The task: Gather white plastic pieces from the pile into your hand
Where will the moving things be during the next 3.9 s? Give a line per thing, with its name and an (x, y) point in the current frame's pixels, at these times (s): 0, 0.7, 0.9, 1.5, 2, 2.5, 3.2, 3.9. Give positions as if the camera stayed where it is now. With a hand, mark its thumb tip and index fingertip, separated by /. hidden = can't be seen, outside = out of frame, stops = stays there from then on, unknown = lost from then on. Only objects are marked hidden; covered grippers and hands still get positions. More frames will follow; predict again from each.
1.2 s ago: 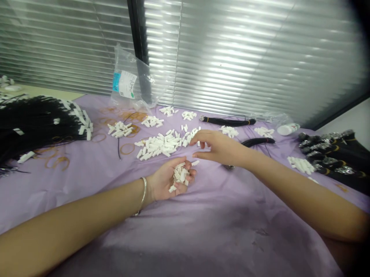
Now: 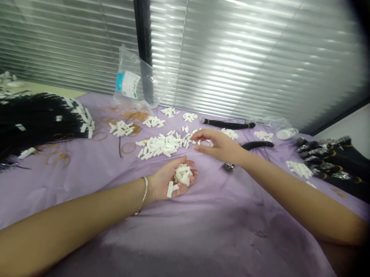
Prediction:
left hand: (189, 159)/(191, 166) (193, 164)/(194, 170) (189, 158)/(197, 165) (192, 165)/(191, 170) (193, 165)/(192, 171) (193, 165)/(192, 171) (188, 158)/(192, 165) (185, 164)/(187, 166)
right hand: (194, 147)/(191, 141) (193, 146)/(189, 144) (196, 161)/(188, 157) (198, 144)/(195, 141) (200, 147)/(197, 142) (199, 150)/(197, 143) (199, 168)/(190, 164) (202, 200)/(197, 197)

